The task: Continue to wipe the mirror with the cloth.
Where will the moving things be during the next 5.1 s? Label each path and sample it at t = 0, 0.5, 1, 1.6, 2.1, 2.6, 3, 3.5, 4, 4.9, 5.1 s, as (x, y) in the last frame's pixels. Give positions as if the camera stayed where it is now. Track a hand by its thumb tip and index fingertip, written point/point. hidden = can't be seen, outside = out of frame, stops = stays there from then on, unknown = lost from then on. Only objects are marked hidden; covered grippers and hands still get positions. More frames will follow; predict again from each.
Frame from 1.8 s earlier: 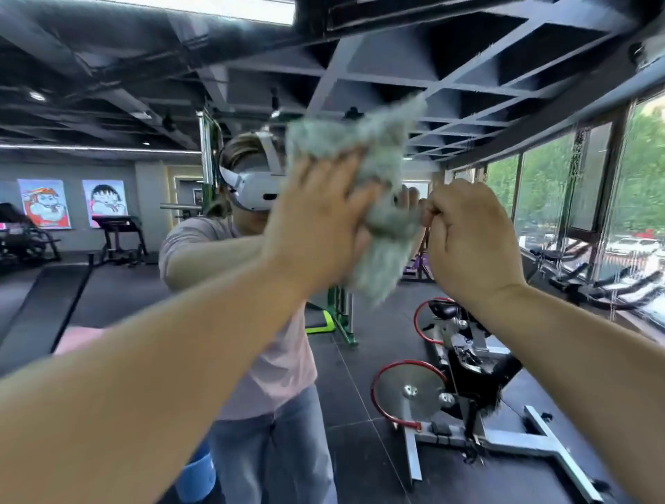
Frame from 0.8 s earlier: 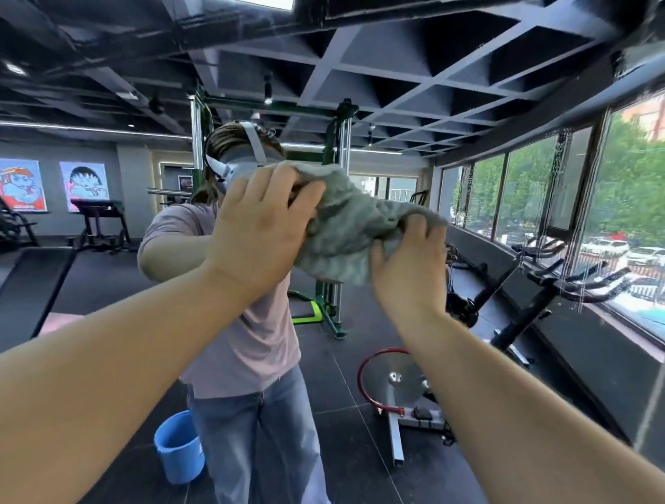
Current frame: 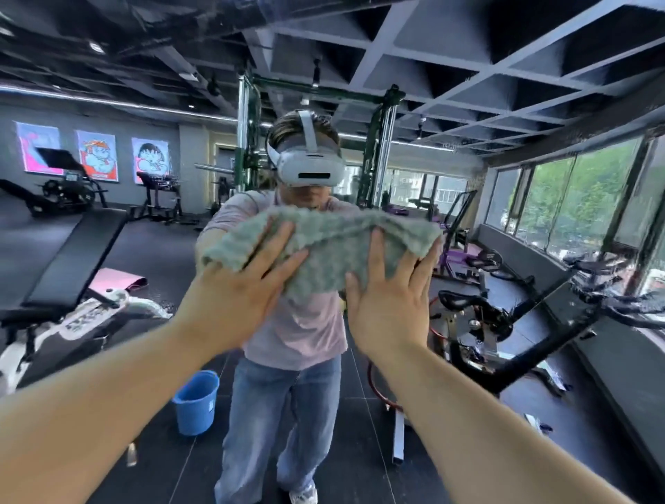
pale green cleaning cloth: (327, 247) (329, 281) (323, 308) (291, 357) (227, 308) (257, 397) (250, 274) (238, 302) (290, 278) (242, 180) (231, 244)
left hand: (282, 280)/(305, 241) (304, 302)/(315, 274) (299, 339)/(306, 296) (270, 382)/(276, 330) (212, 323)/(210, 283) (240, 414)/(245, 369) (235, 291)/(235, 246) (232, 319)/(225, 274) (275, 294)/(290, 257) (228, 209)/(236, 155) (217, 275)/(225, 230)
right hand: (352, 270)/(387, 230) (344, 298)/(372, 255) (338, 334)/(364, 294) (314, 380)/(326, 343) (258, 340)/(266, 297) (283, 418)/(299, 379) (273, 311)/(289, 265) (263, 331)/(268, 290) (297, 310)/(305, 268) (278, 219)/(281, 169) (261, 269)/(264, 222)

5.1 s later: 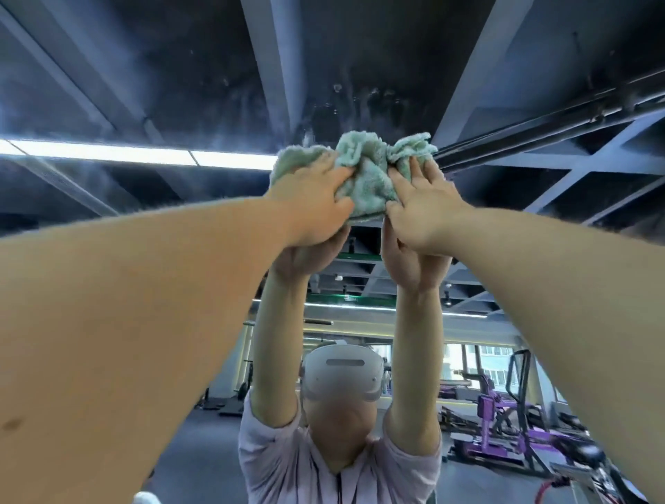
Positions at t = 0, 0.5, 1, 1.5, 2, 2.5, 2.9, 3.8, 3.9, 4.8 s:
pale green cleaning cloth: (362, 171) (339, 208) (418, 160) (444, 254) (449, 344) (443, 379) outside outside outside outside
left hand: (349, 195)/(357, 160) (334, 224)/(334, 184) (400, 167)/(418, 142) (421, 281)/(431, 234) (436, 388)/(438, 316) (425, 426)/(429, 359) outside outside outside unknown
right hand: (386, 201)/(388, 161) (377, 240)/(371, 199) (444, 203)/(446, 169) (474, 280)/(483, 236) (477, 372)/(492, 309) (484, 427)/(493, 357) outside outside outside unknown

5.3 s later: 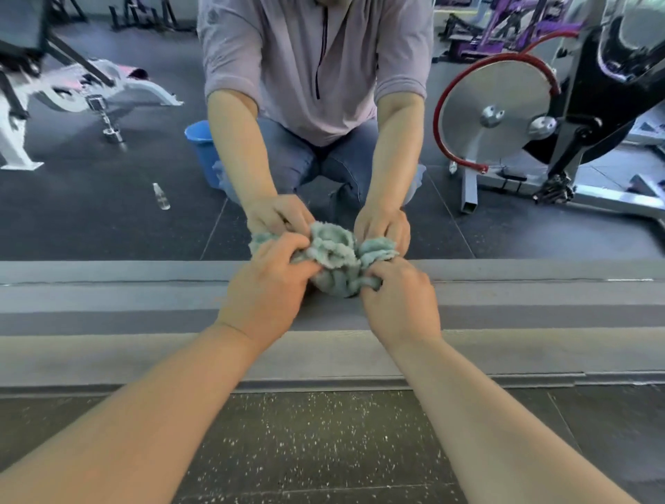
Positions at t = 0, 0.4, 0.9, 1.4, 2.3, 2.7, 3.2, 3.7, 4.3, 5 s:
pale green cleaning cloth: (330, 258) (370, 170) (386, 246) (420, 256) (480, 259) (518, 263) (552, 249) (575, 232) (533, 164) outside
left hand: (302, 260)/(309, 261) (338, 181)/(338, 170) (339, 287)/(356, 274) (409, 291)/(419, 251) (414, 274)/(432, 260) (467, 274)/(480, 268) (458, 258)/(471, 266) (465, 248)/(475, 257) (468, 202)/(484, 213) outside
right hand: (371, 279)/(367, 287) (420, 223)/(412, 220) (414, 266)/(417, 262) (468, 269)/(491, 256) (475, 265)/(508, 254) (563, 270)/(574, 256) (590, 252)/(601, 246) (582, 234)/(601, 219) (538, 179)/(524, 162) outside

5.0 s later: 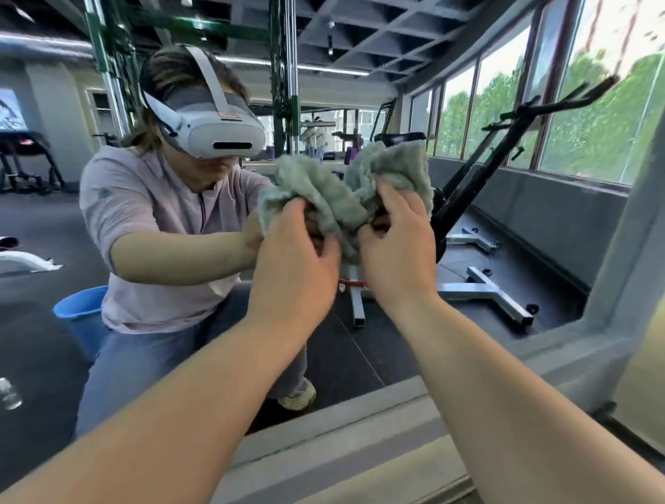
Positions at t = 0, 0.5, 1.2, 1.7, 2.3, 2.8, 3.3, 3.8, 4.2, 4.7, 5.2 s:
pale green cleaning cloth: (345, 203) outside hidden hidden hidden hidden hidden hidden hidden hidden hidden
left hand: (337, 230)/(321, 205) outside unknown
right hand: (365, 224)/(374, 173) outside unknown

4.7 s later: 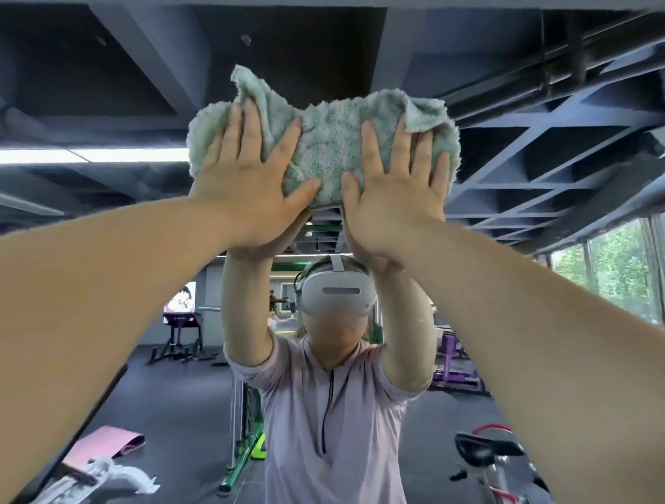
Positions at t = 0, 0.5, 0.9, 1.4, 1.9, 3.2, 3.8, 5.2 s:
pale green cleaning cloth: (326, 143) (130, 194) (391, 188) (440, 261) (117, 329) (199, 381) (118, 432) outside
left hand: (324, 179)/(302, 112) (141, 218)/(79, 170) (402, 216)/(356, 152) (438, 304)/(413, 228) (110, 363)/(67, 304) (209, 444)/(194, 369) (119, 475)/(65, 427) outside
right hand: (358, 164)/(379, 112) (163, 212)/(161, 155) (420, 222)/(427, 165) (465, 294)/(494, 238) (155, 355)/(151, 289) (218, 437)/(238, 357) (152, 468)/(146, 394) (2, 356)/(11, 286)

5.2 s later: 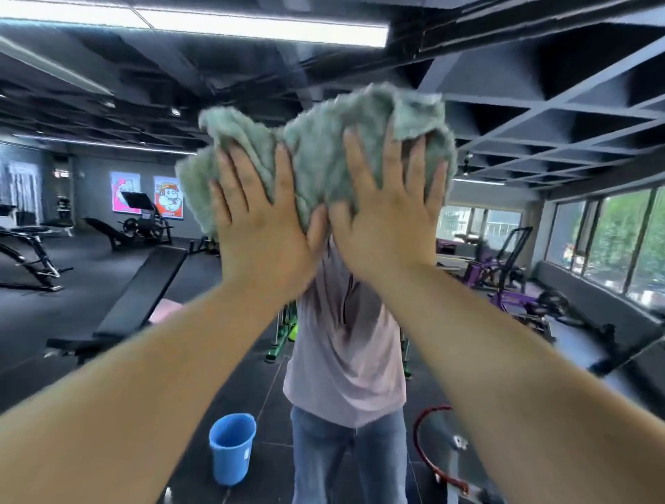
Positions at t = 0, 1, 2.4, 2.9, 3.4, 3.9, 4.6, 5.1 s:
pale green cleaning cloth: (314, 158) (241, 19) outside (465, 404) (531, 433) outside outside (638, 414)
left hand: (315, 219)/(273, 163) (257, 107)/(230, 38) outside (452, 447)/(434, 388) (528, 470)/(495, 412) outside outside/(447, 489) (619, 459)/(605, 403)
right hand: (338, 211)/(343, 146) (266, 88)/(269, 5) outside (506, 449)/(497, 387) (562, 479)/(568, 419) outside outside outside

